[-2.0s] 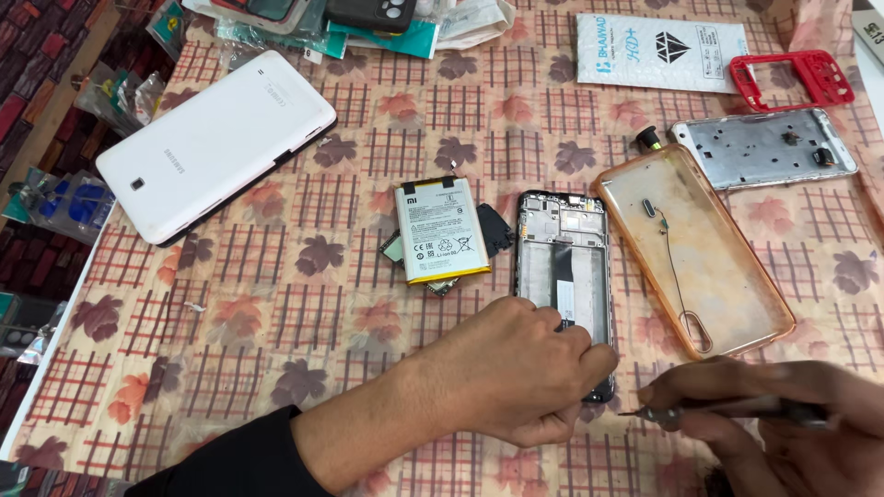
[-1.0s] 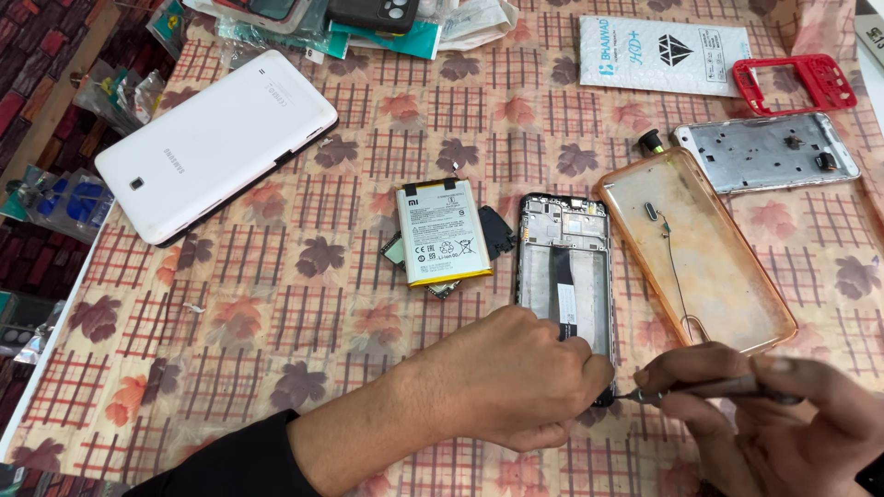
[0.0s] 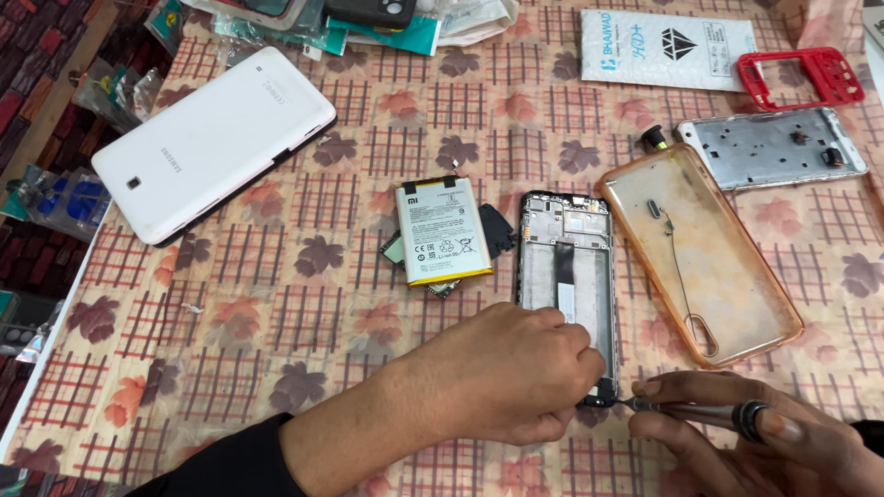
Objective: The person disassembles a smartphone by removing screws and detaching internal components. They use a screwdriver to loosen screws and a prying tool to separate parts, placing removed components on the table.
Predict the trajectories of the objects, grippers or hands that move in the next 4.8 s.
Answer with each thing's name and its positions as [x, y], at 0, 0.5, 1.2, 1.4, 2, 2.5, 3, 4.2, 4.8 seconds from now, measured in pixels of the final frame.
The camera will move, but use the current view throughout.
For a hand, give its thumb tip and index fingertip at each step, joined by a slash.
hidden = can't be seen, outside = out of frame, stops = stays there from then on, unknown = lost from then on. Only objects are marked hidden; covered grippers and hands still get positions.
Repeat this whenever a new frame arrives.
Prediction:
silver precision screwdriver: [693, 411] [696, 411] [698, 398] [693, 405] [703, 399] [704, 408] [704, 412] [720, 393] [705, 379]
opened black smartphone frame: [566, 295] [566, 294] [565, 295] [566, 297] [567, 293] [568, 294] [569, 295] [585, 305] [585, 306]
left hand: [550, 402]/[547, 377] [554, 413]/[553, 377] [553, 414]/[555, 370] [553, 415]/[556, 372] [590, 416]/[586, 380] [559, 420]/[574, 358] [552, 410]/[562, 362] [583, 437]/[594, 380] [590, 440]/[595, 388]
right hand: [755, 402]/[686, 395] [775, 401]/[694, 392] [684, 407]/[713, 375] [697, 410]/[730, 383] [705, 415]/[762, 383] [679, 419]/[761, 387] [700, 419]/[754, 396] [718, 416]/[757, 366] [700, 389]/[754, 344]

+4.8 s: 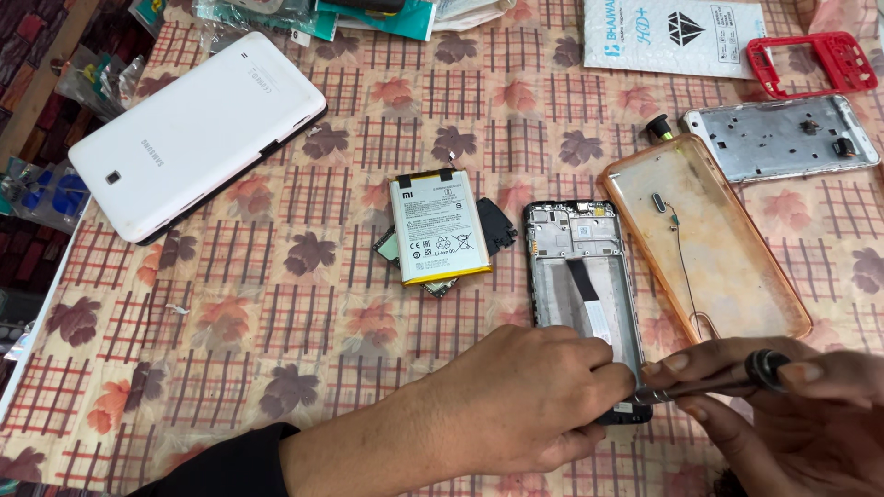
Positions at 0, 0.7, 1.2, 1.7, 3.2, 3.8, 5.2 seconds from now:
silver precision screwdriver: [709, 384] [717, 418] [703, 417] [710, 413] [687, 445] [699, 454] hidden
opened black smartphone frame: [586, 308] [587, 308] [583, 310] [589, 310] [606, 334] stops
left hand: [590, 447]/[596, 393] [589, 441]/[601, 390] [594, 447]/[593, 396] [550, 441]/[562, 385] [567, 475]/[590, 422] [570, 472]/[585, 420] [599, 482]/[592, 431]
right hand: [702, 393]/[760, 349] [690, 446]/[721, 387] [680, 429]/[703, 398] [679, 423]/[736, 394] [739, 446]/[699, 425] [749, 439]/[693, 428] [627, 484]/[633, 470]

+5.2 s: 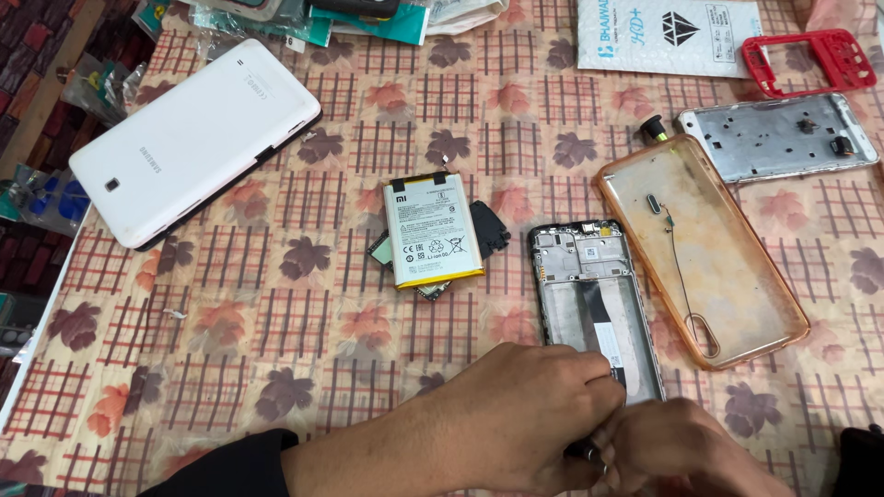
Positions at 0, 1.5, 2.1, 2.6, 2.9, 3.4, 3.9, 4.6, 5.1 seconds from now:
silver precision screwdriver: hidden outside [653, 388] [652, 386] [652, 383] [630, 400] [638, 416] [653, 417] [634, 399]
opened black smartphone frame: [597, 333] [593, 335] [591, 343] [591, 344] [595, 347] [588, 349] [590, 347] [596, 342] [617, 323]
black plastic speaker cover: [586, 451] [586, 451] [586, 451] [603, 452] [612, 462] [587, 459] [599, 455] [613, 448] [606, 422]
left hand: [590, 478]/[583, 427] [594, 484]/[570, 425] [544, 477]/[541, 429] [550, 476]/[536, 428] [557, 461]/[544, 427] [534, 455]/[543, 436] [525, 450]/[522, 435] [541, 430]/[545, 405] [544, 389]/[549, 376]
right hand: [618, 480]/[625, 466] outside/[600, 482] [662, 481]/[635, 410] [651, 469]/[635, 414] [663, 480]/[646, 433] [627, 461]/[610, 428] [637, 483]/[618, 443] [635, 478]/[625, 435] [627, 456]/[617, 398]

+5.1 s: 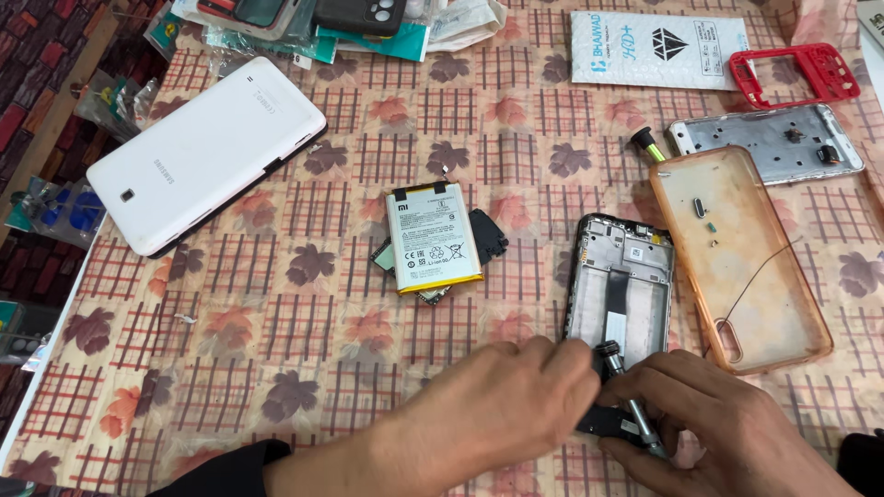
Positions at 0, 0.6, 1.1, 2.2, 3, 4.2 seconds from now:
silver precision screwdriver: [633, 400] [628, 401] [630, 399] [697, 426] [674, 426] [658, 450]
left hand: [543, 389]/[548, 376] [537, 420]/[537, 380] [538, 395]/[551, 376] [576, 461]/[572, 406] [578, 460]/[581, 409] [569, 428]/[570, 407]
right hand: [627, 457]/[616, 400] [626, 461]/[602, 402] [634, 462]/[614, 406] [690, 408]/[684, 400] [689, 424]/[720, 411] [706, 446]/[641, 447]

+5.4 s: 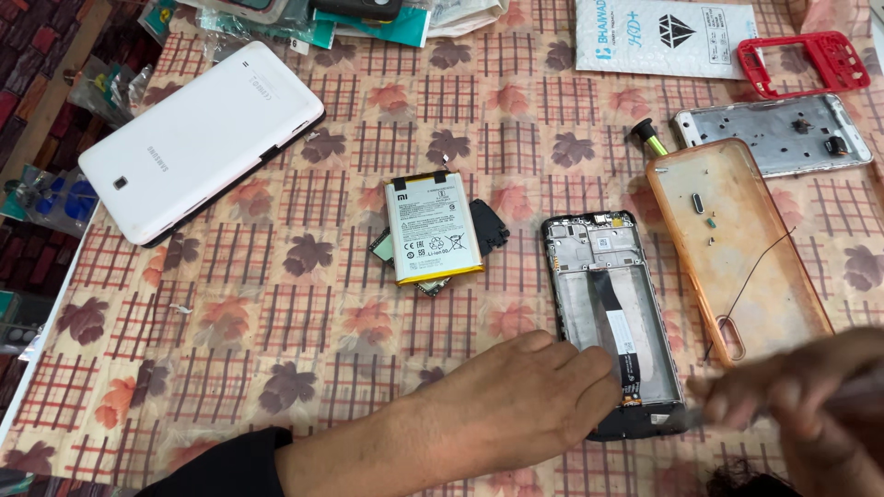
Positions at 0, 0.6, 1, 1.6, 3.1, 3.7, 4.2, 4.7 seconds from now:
silver precision screwdriver: [753, 411] [709, 329] [688, 335] [696, 371] [833, 276] [843, 267] [818, 262] [832, 266]
opened black smartphone frame: [610, 323] [617, 323] [615, 323] [624, 339] stops
black plastic speaker cover: [635, 422] [645, 416] [638, 396] [621, 371] [759, 248] [746, 263] [727, 260] [743, 259]
left hand: [574, 414]/[590, 389] [577, 406]/[579, 391] [576, 408]/[586, 393] [580, 346]/[568, 337] [702, 244]/[710, 216] [692, 242]/[713, 233] [688, 255]/[708, 231] [697, 263]/[731, 219]
right hand: [740, 416]/[719, 398] [722, 351]/[744, 288] [679, 392]/[640, 342] [649, 391]/[652, 386] [796, 282]/[792, 245] [800, 270]/[789, 238] [804, 274]/[758, 263] [805, 268]/[775, 244]

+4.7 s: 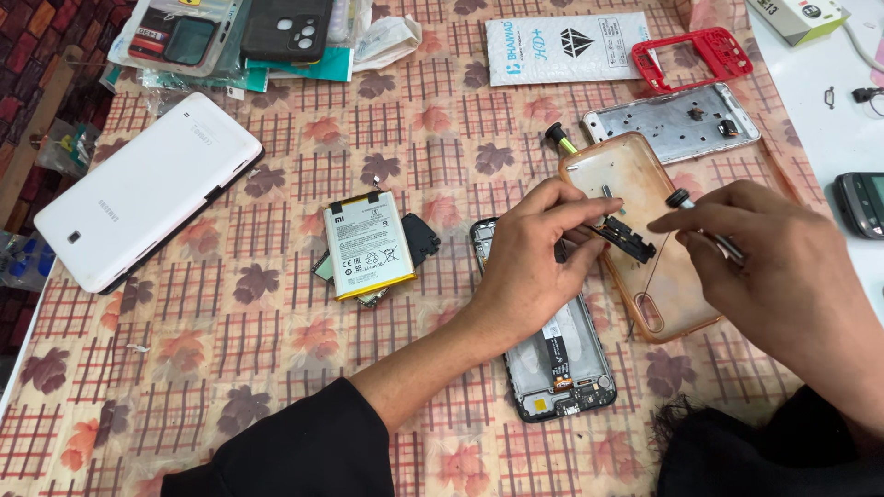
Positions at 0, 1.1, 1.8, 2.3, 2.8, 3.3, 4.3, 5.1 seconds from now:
silver precision screwdriver: [717, 239] [732, 241] [699, 248] [641, 271] [536, 318] [665, 293] [744, 264] [727, 238]
opened black smartphone frame: [550, 327] [540, 307] [538, 307] [539, 314] [536, 318] [536, 318] [536, 318] [543, 309]
black plastic speaker cover: [622, 239] [695, 185] [615, 245] [589, 283] [482, 349] [449, 412] [449, 412] hidden
left hand: [601, 248]/[622, 205] [581, 491]/[591, 467] [576, 451]/[585, 425] [596, 438]/[592, 417] [541, 253]/[528, 251] [594, 293]/[588, 294] [601, 318]/[643, 285] [558, 434]/[606, 404]
right hand: [696, 243]/[669, 224] [728, 194]/[703, 204] [644, 260]/[655, 248] [618, 305]/[638, 303] [509, 353]/[518, 339] [597, 331]/[622, 272] [678, 275]/[683, 260] [690, 231]/[664, 199]

